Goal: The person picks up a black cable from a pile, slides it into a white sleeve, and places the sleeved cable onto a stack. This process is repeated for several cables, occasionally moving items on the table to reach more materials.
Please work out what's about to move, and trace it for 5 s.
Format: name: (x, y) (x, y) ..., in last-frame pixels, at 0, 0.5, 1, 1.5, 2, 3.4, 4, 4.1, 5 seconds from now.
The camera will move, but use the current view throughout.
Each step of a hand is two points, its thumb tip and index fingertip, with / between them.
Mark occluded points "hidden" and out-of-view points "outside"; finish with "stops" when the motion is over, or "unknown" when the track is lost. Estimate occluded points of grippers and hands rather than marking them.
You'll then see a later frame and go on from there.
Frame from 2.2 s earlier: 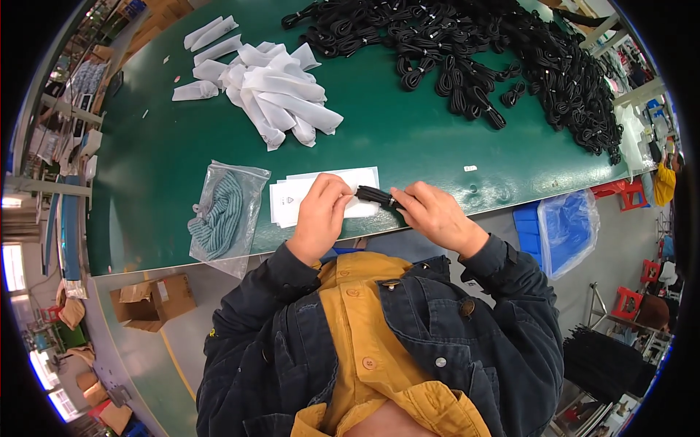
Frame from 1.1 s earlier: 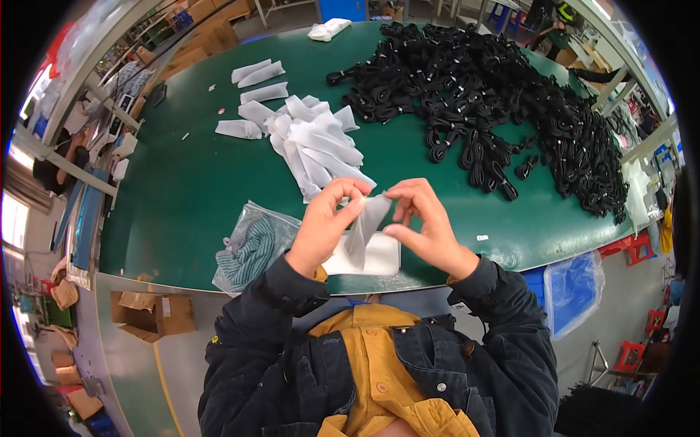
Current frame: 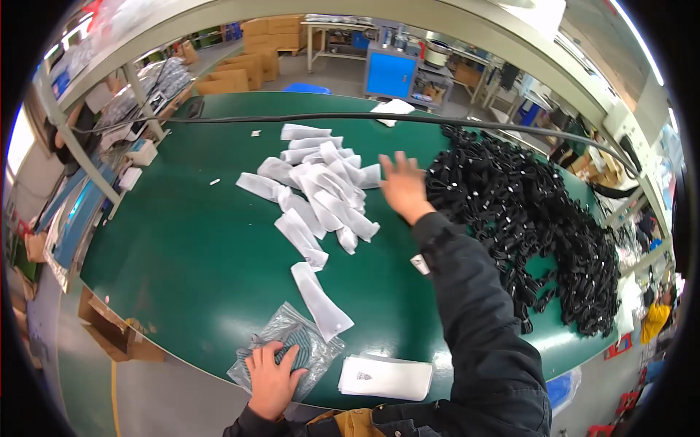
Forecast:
coiled black cable: hidden hidden (467, 305) (447, 376) (432, 384) hidden hidden hidden hidden
white sleeve: hidden hidden (431, 411) (431, 411) (441, 404) (415, 306) (387, 295) stops
coiled black cable: hidden (434, 295) (434, 295) (434, 295) (434, 295) (428, 290) (448, 318) (443, 338) (435, 379)
left hand: (300, 370)/(295, 350) (306, 357)/(298, 351) (400, 385)/(405, 376) (413, 381)/(410, 377) (406, 377)/(404, 376) (390, 285)/(386, 274) (410, 381)/(410, 378) stops
right hand: (381, 187)/(386, 163) (430, 252)/(428, 236) (464, 314)/(465, 302) (444, 383)/(453, 366) (440, 394)/(443, 380) (445, 304)/(450, 292) (460, 337)/(463, 329) (460, 350)/(461, 342) (452, 395)/(453, 386)

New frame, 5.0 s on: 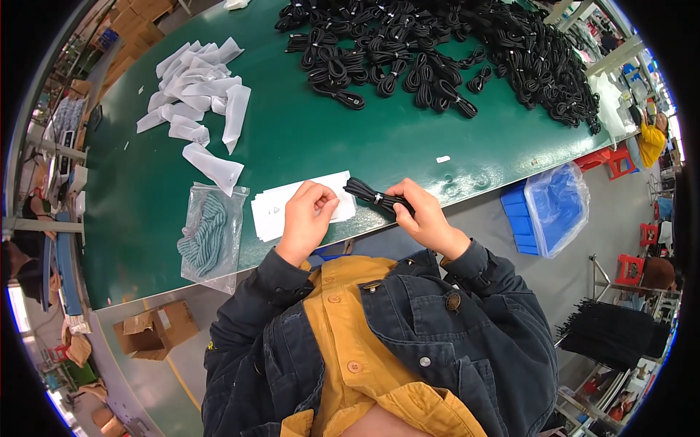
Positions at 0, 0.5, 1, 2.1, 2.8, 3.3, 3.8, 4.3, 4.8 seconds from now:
coiled black cable: (377, 198) (372, 213) hidden hidden hidden hidden hidden hidden hidden
white sleeve: (328, 197) (301, 188) (328, 168) (255, 112) stops
coiled black cable: (457, 101) (457, 101) (457, 101) (384, 164) (359, 192) (368, 210) (339, 172) hidden hidden
white sleeve: hidden hidden hidden (299, 198) (297, 204) (302, 172) (323, 184) (248, 139) (248, 139)
coiled black cable: (338, 96) (338, 96) (338, 96) (338, 96) (338, 96) (338, 96) (338, 96) (343, 100) (376, 179)
left hand: (334, 203)/(330, 199) (341, 205)/(339, 203) (307, 154)/(312, 148) (334, 201)/(334, 200) (327, 204)/(326, 203) (338, 213)/(337, 209) (316, 170)/(313, 169) (322, 187)/(317, 170) (340, 204)/(335, 200)
right hand: (396, 206)/(389, 193) (381, 214)/(374, 203) (349, 175)/(352, 153) (386, 180)/(380, 148) (373, 204)/(358, 181) (366, 213)/(357, 197) (339, 174)/(331, 159) (358, 120)/(356, 101) (392, 191)/(389, 176)

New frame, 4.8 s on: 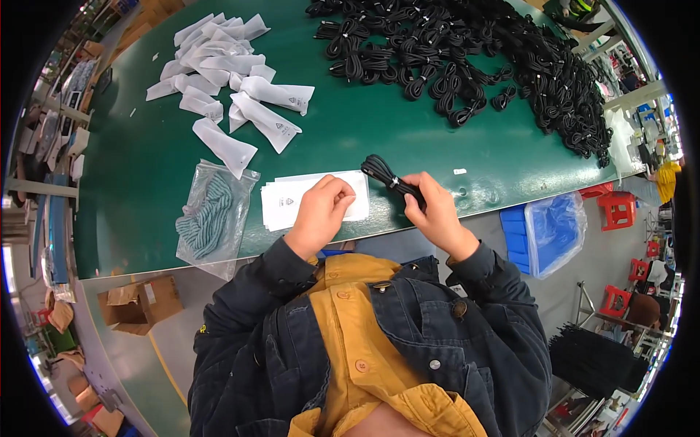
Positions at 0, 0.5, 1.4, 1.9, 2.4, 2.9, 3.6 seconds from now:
coiled black cable: (393, 181) (380, 208) (399, 190) (391, 212) (387, 208) (366, 157) hidden
white sleeve: (306, 197) (345, 196) (312, 168) (348, 161) (335, 158) (354, 172) (261, 97)
left hand: (352, 201)/(347, 197) (347, 199)/(345, 196) (350, 193)/(349, 192) (363, 197)/(362, 192) (358, 190)/(357, 184) (353, 156)/(349, 153) (352, 209)/(356, 194)
right hand: (407, 196)/(406, 181) (404, 217)/(395, 203) (412, 204)/(408, 194) (404, 209)/(397, 202) (396, 202)/(382, 207) (376, 172)/(380, 153) (449, 137)/(444, 116)

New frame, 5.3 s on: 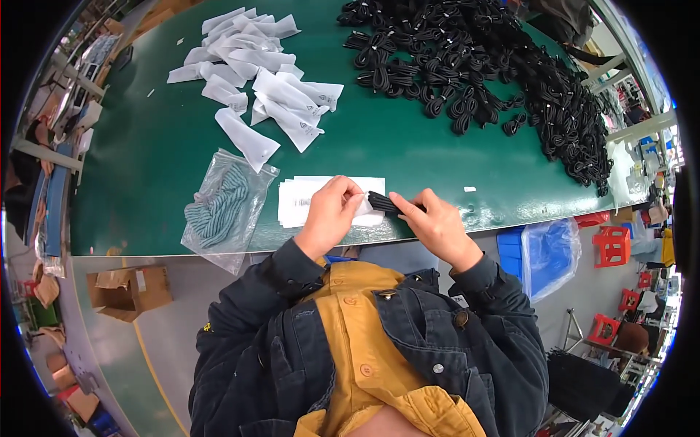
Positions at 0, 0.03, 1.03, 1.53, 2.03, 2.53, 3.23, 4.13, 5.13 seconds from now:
white sleeve: (355, 201) (311, 188) (338, 124) (273, 77) stops
coiled black cable: hidden hidden hidden hidden hidden (357, 84) (374, 137) (406, 205) (388, 203)
white sleeve: hidden hidden hidden (316, 198) (316, 198) (316, 198) (316, 198) (361, 199) (363, 206)
left hand: (358, 199)/(356, 196) (358, 199)/(356, 197) (310, 96)/(312, 96) (366, 211)/(363, 196) (383, 214)/(375, 207) (369, 209)/(365, 206) (369, 207)/(368, 202) (361, 202)/(356, 200) (361, 200)/(362, 196)
right hand: (406, 214)/(397, 192) (404, 213)/(393, 193) (383, 136)/(378, 109) (405, 104)/(409, 85) (414, 104)/(422, 89) (380, 101)/(387, 99) (393, 143)/(387, 140) (420, 220)/(422, 205) (395, 200)/(400, 191)

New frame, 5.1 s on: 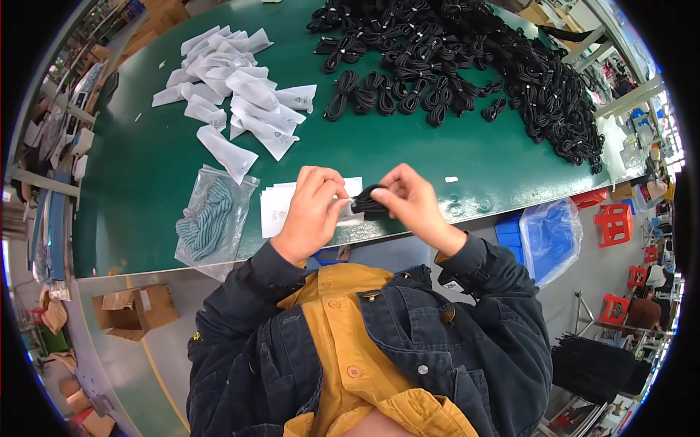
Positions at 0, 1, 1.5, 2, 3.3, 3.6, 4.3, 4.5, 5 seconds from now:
white sleeve: (343, 205) (267, 120) (251, 89) stops
coiled black cable: hidden hidden (423, 145) (382, 202) (375, 179) (394, 170) (337, 200) (362, 186) (382, 197)
white sleeve: hidden (308, 204) (308, 204) (306, 203) (338, 189) (325, 193) (326, 213) (337, 207) (334, 196)
left hand: (340, 200)/(340, 196) (242, 113)/(247, 106) (351, 214)/(348, 207) (344, 209)/(339, 206) (333, 182)/(328, 178) (327, 186)/(323, 184) (324, 200)/(321, 196) (326, 198)/(323, 195) (331, 189)/(327, 189)
right hand: (376, 197)/(381, 188) (388, 96)/(389, 90) (430, 151)/(433, 143) (390, 210)/(385, 191) (391, 175)/(387, 178) (395, 179)/(394, 171) (345, 209)/(346, 188) (362, 200)/(368, 180) (387, 205)/(388, 187)

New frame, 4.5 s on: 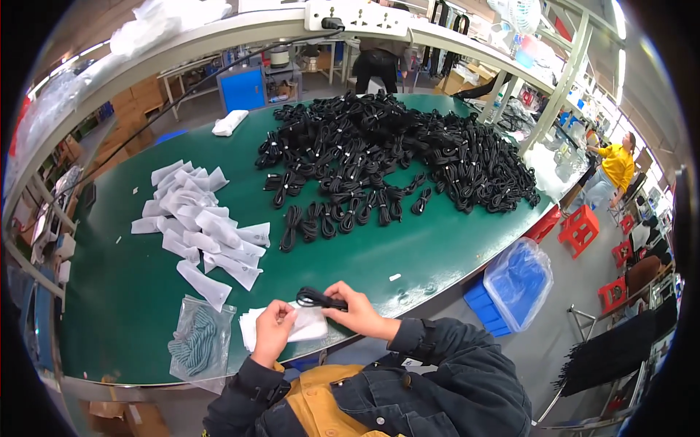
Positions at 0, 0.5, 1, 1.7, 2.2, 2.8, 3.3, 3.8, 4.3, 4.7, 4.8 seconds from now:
coiled black cable: (322, 299) (338, 305) (338, 308) hidden hidden hidden hidden hidden hidden hidden hidden
white sleeve: (304, 320) (299, 312) (279, 305) (234, 231) (246, 240) stops
coiled black cable: hidden hidden hidden (351, 214) (363, 251) (336, 310) (332, 309) hidden hidden hidden hidden
white sleeve: hidden hidden hidden (280, 319) (280, 319) (307, 314) (310, 310) (287, 284) (253, 236) (273, 244) (273, 244)
coiled black cable: hidden hidden hidden hidden (389, 205) (389, 205) (389, 205) (389, 205) (386, 222) (385, 243) (380, 250)
coiled black cable: hidden hidden hidden hidden (369, 211) (369, 211) (369, 211) (369, 211) (374, 229) (346, 241) (346, 241)
left hand: (294, 315)/(291, 312) (297, 306)/(293, 306) (313, 313)/(310, 311) (228, 243)/(225, 232) (316, 324)/(314, 318) (310, 317)/(306, 316) (309, 310)/(306, 307) (266, 266)/(268, 266) (314, 321)/(309, 312) (309, 318)/(306, 316) (308, 317)/(305, 316)
right hand: (324, 310)/(325, 294) (344, 310)/(342, 296) (336, 314)/(334, 302) (344, 217)/(346, 206) (370, 258)/(370, 248) (350, 318)/(343, 305) (332, 311)/(330, 300) (334, 259)/(331, 251) (386, 234)/(390, 224) (391, 255)/(391, 234) (383, 263)/(382, 242)

